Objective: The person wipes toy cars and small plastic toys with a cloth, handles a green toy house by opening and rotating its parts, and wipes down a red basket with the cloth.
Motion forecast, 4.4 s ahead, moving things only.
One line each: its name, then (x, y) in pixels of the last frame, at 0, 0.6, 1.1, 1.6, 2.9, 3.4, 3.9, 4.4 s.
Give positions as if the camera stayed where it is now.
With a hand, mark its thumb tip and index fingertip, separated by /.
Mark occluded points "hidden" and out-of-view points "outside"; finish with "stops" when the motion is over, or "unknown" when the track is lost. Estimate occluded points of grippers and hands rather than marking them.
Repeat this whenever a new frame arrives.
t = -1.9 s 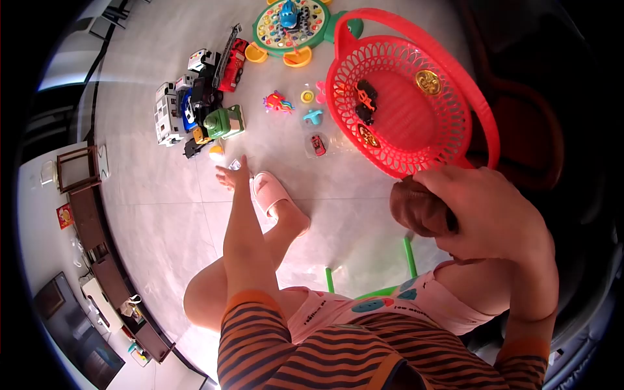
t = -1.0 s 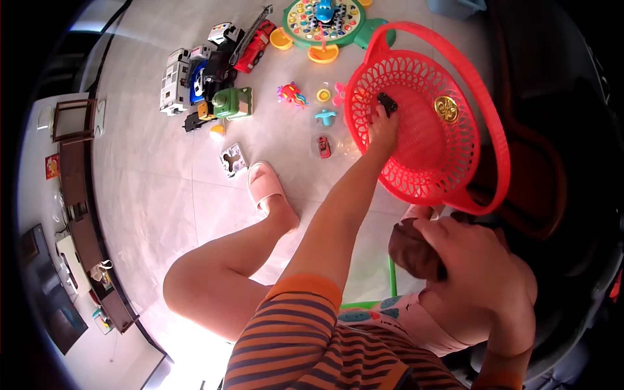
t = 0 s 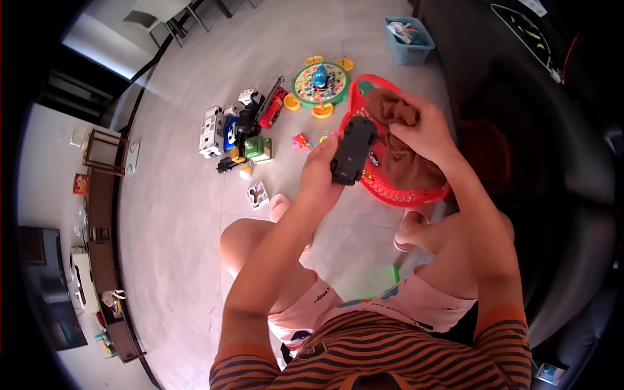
brown cloth: (400, 136) (389, 148) (355, 144) (348, 186) (360, 166) (384, 135) (342, 206) (363, 163)
orange and black toy sports car: (353, 150) (355, 160) (331, 170) (329, 162) (332, 177) (323, 160) (319, 156) (329, 179)
left hand: (328, 135)/(348, 137) (341, 134)/(357, 134) (317, 151)/(332, 140) (316, 153)/(336, 148) (319, 154)/(348, 150) (313, 144)/(351, 145) (305, 141)/(337, 144) (314, 148)/(343, 146)
right hand: (397, 125)/(395, 98) (389, 142)/(386, 112) (371, 169)/(349, 138) (359, 205)/(334, 171) (369, 188)/(352, 154) (392, 153)/(387, 133) (353, 227)/(332, 190) (370, 185)/(364, 143)

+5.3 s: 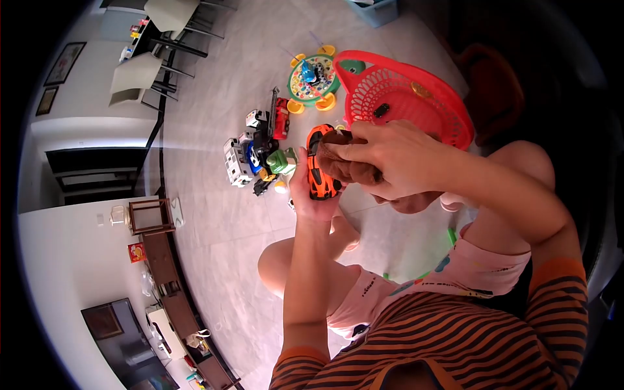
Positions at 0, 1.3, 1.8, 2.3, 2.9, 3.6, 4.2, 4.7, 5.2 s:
brown cloth: (351, 164) (349, 156) (354, 159) (357, 193) (344, 187) (343, 178) (359, 162) (353, 208) (349, 159)
orange and black toy sports car: (321, 163) (335, 167) (329, 161) (329, 151) (327, 147) (320, 155) (333, 165) (312, 155) (298, 154)
left hand: (293, 152)/(324, 138) (311, 150)/(331, 137) (303, 149)/(331, 135) (305, 146)/(333, 138) (309, 147)/(332, 144) (298, 151)/(330, 135) (307, 154)/(329, 140) (295, 150)/(315, 147) (271, 153)/(292, 140)
right hand: (367, 178)/(335, 155) (362, 173)/(340, 132) (367, 171)/(359, 152) (367, 211)/(336, 188) (363, 204)/(330, 171) (362, 197)/(332, 168) (363, 173)/(336, 134) (362, 222)/(332, 187) (366, 176)/(334, 141)

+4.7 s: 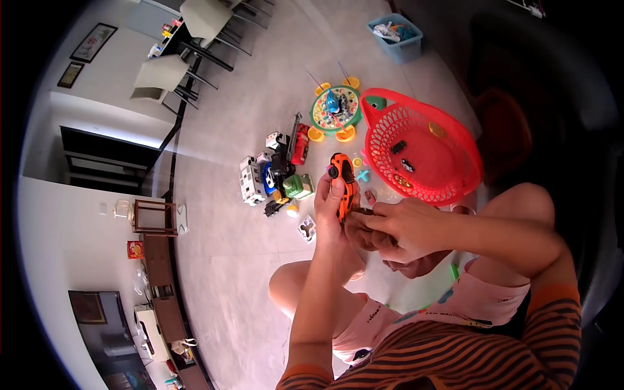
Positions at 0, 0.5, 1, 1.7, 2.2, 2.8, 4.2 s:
brown cloth: (374, 237) (379, 192) (385, 177) (387, 179) (385, 186) (389, 178) (369, 211)
orange and black toy sports car: (342, 185) (328, 182) (337, 184) (342, 187) (350, 189) (367, 201) (359, 173)
left hand: (329, 179)/(344, 177) (303, 178)/(323, 168) (314, 177)/(339, 174) (321, 179)/(347, 175) (329, 180)/(354, 176) (379, 201)/(371, 179) (346, 177)/(376, 178)
right hand: (381, 250)/(358, 217) (392, 209)/(368, 175) (398, 188)/(375, 163) (397, 188)/(374, 165) (399, 192)/(374, 174) (399, 184)/(398, 177) (387, 239)/(363, 217)

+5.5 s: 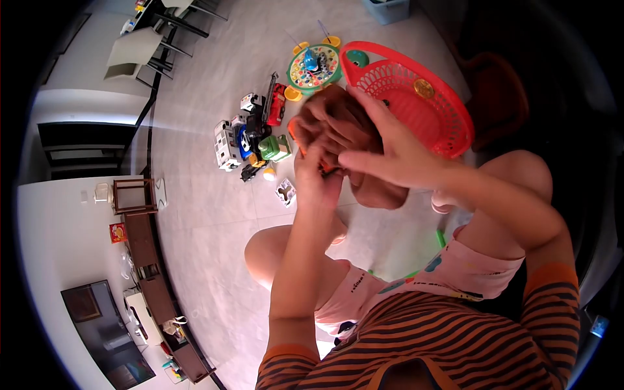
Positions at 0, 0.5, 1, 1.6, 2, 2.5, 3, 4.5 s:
brown cloth: (346, 136) (353, 114) (357, 138) (371, 92) (353, 119) (346, 137) (346, 156) (369, 103)
orange and black toy sports car: (304, 144) (274, 150) (326, 150) (309, 141) (342, 150) (342, 163) (340, 153) (344, 150)
left hand: (316, 138)/(318, 126) (265, 134)/(275, 131) (328, 141)/(343, 128) (325, 130)/(326, 121) (370, 153)/(367, 147) (367, 155)/(362, 147) (296, 134)/(340, 127) (316, 132)/(350, 131)
right hand: (345, 163)/(350, 91) (372, 129)/(367, 84) (371, 166)/(347, 97) (373, 115)/(356, 57) (378, 136)/(350, 98) (379, 148)/(339, 119) (380, 163)/(337, 139) (384, 117)/(361, 81)

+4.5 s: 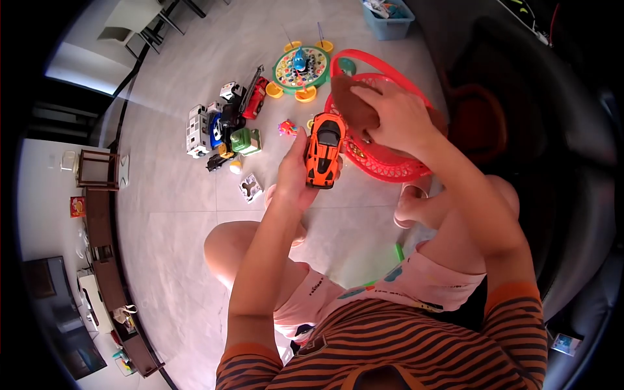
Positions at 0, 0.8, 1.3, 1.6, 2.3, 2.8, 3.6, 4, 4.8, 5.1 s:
brown cloth: (357, 109) (351, 108) (357, 112) (336, 144) (331, 164) (332, 175) (354, 147) (343, 164) (403, 100) (387, 107)
orange and black toy sports car: (325, 150) (314, 143) (331, 152) (296, 156) (289, 134) (303, 136) (298, 142) (303, 125) (280, 184) (277, 174)
left hand: (300, 128)/(333, 133) (297, 128)/(320, 124) (303, 131)/(332, 131) (287, 131)/(311, 124) (295, 130)/(313, 125) (292, 126)/(316, 126) (285, 123)/(305, 123) (289, 124)/(307, 119) (279, 179)/(281, 182) (279, 179)/(279, 178)
right hand: (368, 125)/(354, 87) (364, 133)/(350, 86) (369, 132)/(356, 91) (359, 164)/(332, 122) (362, 182)/(324, 143) (367, 185)/(326, 153) (381, 160)/(347, 128) (378, 178)/(335, 143) (420, 118)/(396, 74) (410, 123)/(382, 86)

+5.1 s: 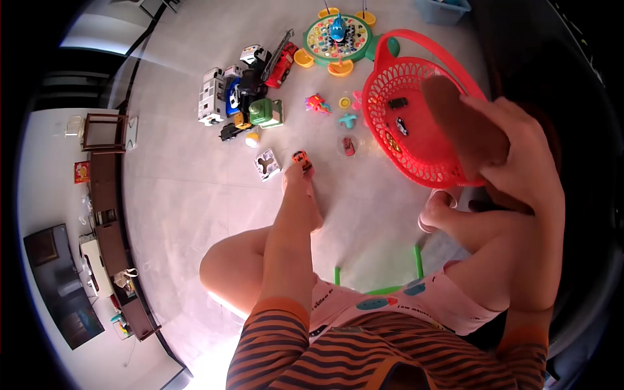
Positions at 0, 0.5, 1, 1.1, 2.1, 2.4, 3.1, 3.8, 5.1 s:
brown cloth: (470, 132) (476, 110) (488, 113) (492, 106) (473, 120) (474, 128) (483, 110) (411, 189) (421, 139)
orange and black toy sports car: (302, 162) (288, 130) (304, 111) (304, 111) (304, 111) (304, 111) (304, 111) hidden hidden
small white and black toy car: (402, 126) (402, 126) (402, 126) (402, 126) (402, 126) (402, 126) (398, 122) (388, 113) (371, 156)
red plastic basket: (423, 121) (423, 121) (431, 114) stops
left hand: (300, 160)/(300, 158) (302, 139)/(294, 138) (404, 134)/(401, 109) (402, 130)/(400, 109) (344, 109)/(339, 115) (340, 128)/(334, 134) (415, 128)/(416, 127) (373, 96)/(388, 101) (368, 151)/(388, 153)
right hand: (490, 159)/(471, 103) (485, 143)/(472, 86) (497, 140)/(492, 87) (497, 133)/(495, 81) (477, 142)/(472, 95) (486, 150)/(478, 102) (492, 131)/(487, 85) (435, 207)/(418, 159) (435, 170)/(431, 120)

